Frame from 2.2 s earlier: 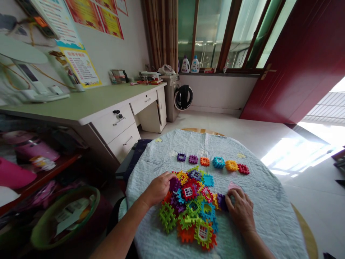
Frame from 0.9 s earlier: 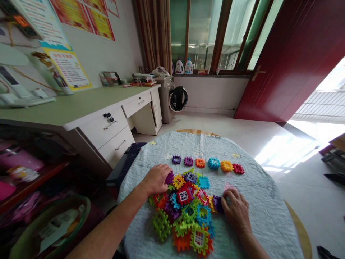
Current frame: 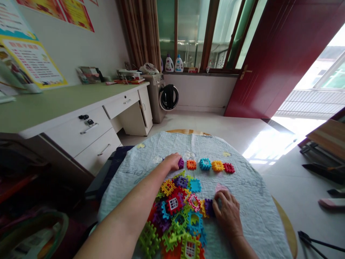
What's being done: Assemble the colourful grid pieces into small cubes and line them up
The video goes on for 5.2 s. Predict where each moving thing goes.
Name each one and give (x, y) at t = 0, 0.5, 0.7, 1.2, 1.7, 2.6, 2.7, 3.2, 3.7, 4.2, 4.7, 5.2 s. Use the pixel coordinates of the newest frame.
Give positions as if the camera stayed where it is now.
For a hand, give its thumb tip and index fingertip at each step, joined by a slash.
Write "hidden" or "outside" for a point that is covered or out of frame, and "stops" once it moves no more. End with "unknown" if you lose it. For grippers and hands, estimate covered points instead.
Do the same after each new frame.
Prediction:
dark violet solid grid piece: (209, 207) (209, 207) (209, 207) (209, 207) (209, 207) (209, 207) (209, 207) (209, 207) (209, 207) (211, 203) (213, 199) (215, 201)
red piece with white window: (174, 204) (174, 204) (174, 204) (174, 204) (174, 204) (174, 204) (174, 204) (174, 204) (163, 203) (155, 203) stops
left hand: (177, 169)/(180, 162) (178, 170)/(181, 163) (179, 169)/(181, 162) (180, 170)/(182, 163) (179, 169)/(184, 155) (151, 196)/(150, 188) stops
right hand: (215, 200)/(215, 201) (215, 200)/(215, 201) (215, 200)/(215, 200) (215, 200)/(215, 200) (215, 200)/(215, 200) (219, 199)/(216, 199) (218, 200)/(216, 199) (209, 201)/(209, 197) (165, 206)/(161, 207) (200, 207)/(193, 194) (217, 198)/(213, 200) (220, 202)/(222, 194)

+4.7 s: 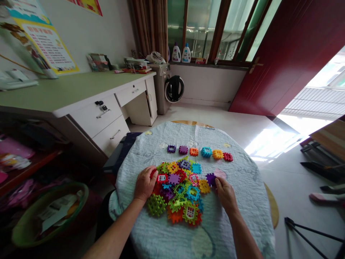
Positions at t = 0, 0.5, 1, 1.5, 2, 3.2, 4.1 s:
dark violet lattice grid piece: (185, 165) (185, 165) (185, 165) (185, 165) (185, 165) (182, 164) (214, 178)
right hand: (215, 179)/(212, 181) (218, 183)/(220, 178) (213, 185)/(218, 179) (213, 185)/(219, 178) (213, 183)/(218, 178) (183, 169)/(184, 165) (213, 183)/(213, 174)

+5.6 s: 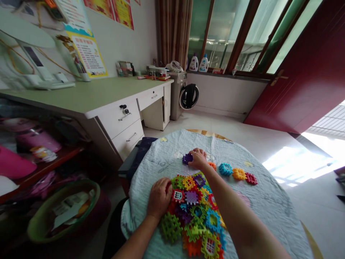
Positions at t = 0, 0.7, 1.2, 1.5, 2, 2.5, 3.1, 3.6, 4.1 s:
left hand: (171, 185)/(172, 183) (171, 186)/(172, 183) (170, 186)/(172, 183) (170, 186)/(172, 183) (170, 186)/(171, 182) (171, 185)/(172, 182) (172, 187)/(172, 183) (171, 190)/(173, 185) (181, 205)/(183, 191)
right hand: (190, 164)/(189, 155) (186, 164)/(187, 158) (186, 164)/(186, 158) (186, 164)/(188, 158) (216, 170)/(215, 164) (233, 194)/(234, 190) stops

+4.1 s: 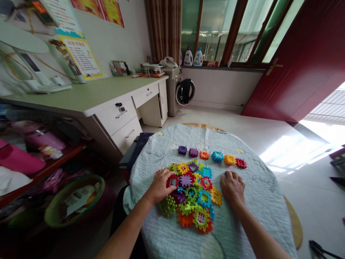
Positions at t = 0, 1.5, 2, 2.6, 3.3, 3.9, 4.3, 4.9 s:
red piece with white window: (172, 182) (154, 169) (157, 166) (162, 171) (163, 167) (195, 182) stops
red solid grid piece: (164, 174) (164, 174) (164, 174) (164, 174) (165, 167) (197, 180) (195, 178) (193, 180)
left hand: (175, 187)/(177, 176) (150, 176)/(153, 164) (157, 174)/(160, 162) (162, 178)/(163, 170) (164, 173)/(164, 167) (192, 188)/(196, 178) (184, 180)/(183, 165) (163, 169)/(163, 168)
right hand: (224, 177)/(225, 174) (224, 177)/(226, 174) (224, 177)/(226, 174) (224, 177)/(225, 174) (224, 177)/(225, 174) (224, 177)/(226, 174) (225, 177)/(226, 173) (198, 190)/(194, 177)

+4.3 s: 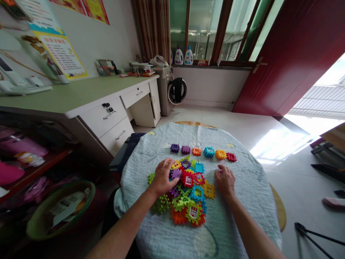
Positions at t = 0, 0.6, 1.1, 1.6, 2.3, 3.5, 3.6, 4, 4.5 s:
red piece with white window: (188, 181) (188, 180) (186, 179) (219, 161) hidden (231, 157) stops
red solid grid piece: (187, 175) (185, 177) (184, 175) (216, 160) hidden (229, 158) stops
left hand: (176, 178)/(175, 162) (155, 169)/(155, 168) (154, 169)/(155, 170) (155, 169)/(155, 170) (155, 169)/(154, 170) (155, 170)/(154, 170) (154, 170)/(154, 170) (156, 170)/(155, 170) (157, 170)/(157, 169)
right hand: (217, 171)/(217, 167) (191, 186)/(186, 173) (187, 186)/(184, 170) (218, 167)/(217, 156) unknown

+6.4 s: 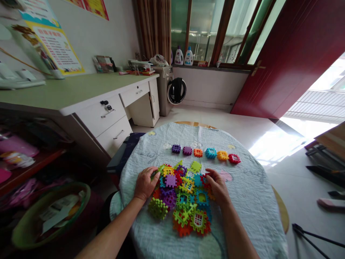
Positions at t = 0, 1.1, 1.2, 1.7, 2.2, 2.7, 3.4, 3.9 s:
yellow lattice grid piece: (168, 171) (168, 171) (167, 171) (192, 168) (194, 182) stops
right hand: (206, 176)/(205, 170) (172, 174)/(169, 167) (169, 174)/(168, 166) (194, 167)/(194, 167) (194, 187)/(189, 178) (184, 186)/(184, 169) (202, 189)/(193, 174) (199, 188)/(193, 175)

